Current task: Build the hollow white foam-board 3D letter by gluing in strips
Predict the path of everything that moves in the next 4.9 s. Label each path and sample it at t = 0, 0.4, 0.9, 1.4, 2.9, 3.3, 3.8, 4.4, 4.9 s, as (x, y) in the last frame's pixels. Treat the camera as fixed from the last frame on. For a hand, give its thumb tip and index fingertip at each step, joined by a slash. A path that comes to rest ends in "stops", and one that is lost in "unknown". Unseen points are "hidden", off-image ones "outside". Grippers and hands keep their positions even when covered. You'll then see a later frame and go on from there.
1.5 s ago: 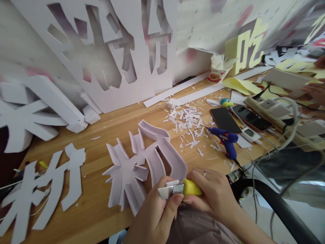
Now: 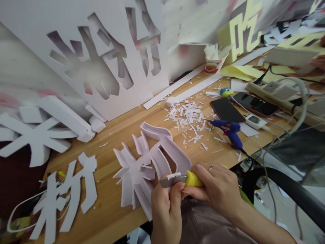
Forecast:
yellow utility knife: (191, 180) (193, 176) (194, 171) (214, 174) (199, 174) (197, 178) stops
small white foam-board strip piece: (173, 178) (175, 173) (173, 176) (185, 179) (174, 180) (176, 183) (172, 191) (172, 188) (172, 188)
left hand: (176, 180)/(181, 186) (180, 175)/(181, 178) (183, 169)/(183, 176) (190, 179)/(196, 183) (188, 176)/(182, 172) (188, 179)/(189, 181) (193, 186)/(185, 186) (188, 182)/(181, 188) (188, 182)/(181, 193)
right hand: (183, 192)/(195, 179) (189, 188)/(198, 176) (193, 178)/(197, 178) (182, 180)/(188, 177) (191, 181)/(195, 174) (190, 187)/(194, 176) (193, 191)/(197, 178) (194, 187)/(197, 174) (194, 184)/(198, 173)

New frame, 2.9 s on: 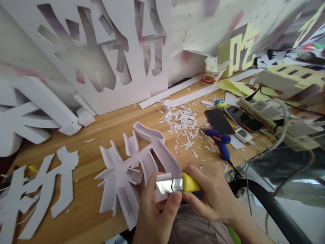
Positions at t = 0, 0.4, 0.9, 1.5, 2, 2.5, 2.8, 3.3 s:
yellow utility knife: (188, 184) (186, 188) (188, 192) (188, 190) (188, 188) (201, 161) (188, 156) (180, 191)
small white foam-board strip piece: (162, 188) (163, 191) (159, 200) (159, 197) (158, 197) (156, 193) (150, 197) (153, 198)
left hand: (178, 186)/(172, 179) (177, 189)/(177, 191) (181, 196)/(173, 195) (176, 191)/(168, 197) (177, 191)/(167, 202) (168, 180)/(164, 195) (143, 173)/(156, 202) (168, 196)/(159, 187)
right hand: (180, 191)/(184, 183) (178, 197)/(182, 185) (181, 202)/(186, 187) (182, 198)/(186, 183) (182, 194)/(187, 182) (191, 161)/(199, 168) (183, 158)/(187, 152) (171, 199)/(173, 182)

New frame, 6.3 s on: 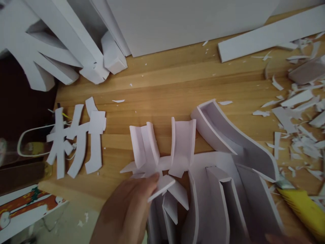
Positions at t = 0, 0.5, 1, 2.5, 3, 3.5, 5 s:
yellow utility knife: (306, 210) (306, 210) (306, 210) (306, 210) (306, 210) hidden (316, 219)
small white foam-board strip piece: (161, 188) (161, 178) (161, 187) (158, 186) (159, 186) (158, 187) (156, 186)
left hand: (149, 194)/(157, 181) (154, 191)/(165, 183) (158, 195)/(167, 176) (155, 193)/(156, 175) (157, 195)/(158, 178) (161, 199)/(159, 179) (158, 194)/(159, 181)

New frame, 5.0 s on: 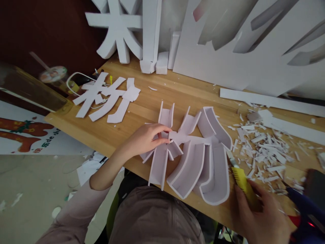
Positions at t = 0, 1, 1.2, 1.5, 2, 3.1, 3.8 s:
yellow utility knife: (244, 185) (271, 206) (266, 220) (264, 232) (258, 219) outside (279, 216)
small white foam-board strip piece: (169, 136) (171, 137) (171, 138) (176, 137) (300, 195) outside outside
left hand: (168, 141)/(172, 134) (171, 141)/(174, 133) (169, 138)/(172, 139) (177, 139)/(175, 142) (294, 205)/(269, 202) outside outside
right hand: (237, 186)/(248, 181) (272, 212)/(264, 195) (268, 213)/(248, 195) (252, 219)/(232, 210) (256, 216)/(240, 214) (293, 240)/(275, 234) (276, 214)/(267, 209)

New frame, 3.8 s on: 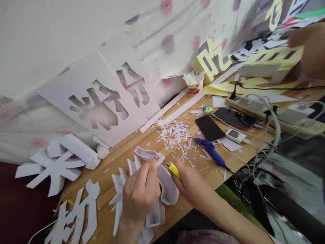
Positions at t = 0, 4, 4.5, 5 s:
yellow utility knife: (175, 170) (195, 162) stops
small white foam-board strip piece: (160, 159) (125, 189) (128, 192) (120, 191)
left hand: (154, 165)/(157, 160) (123, 194)/(126, 194) (127, 193)/(131, 189) (115, 199)/(120, 194)

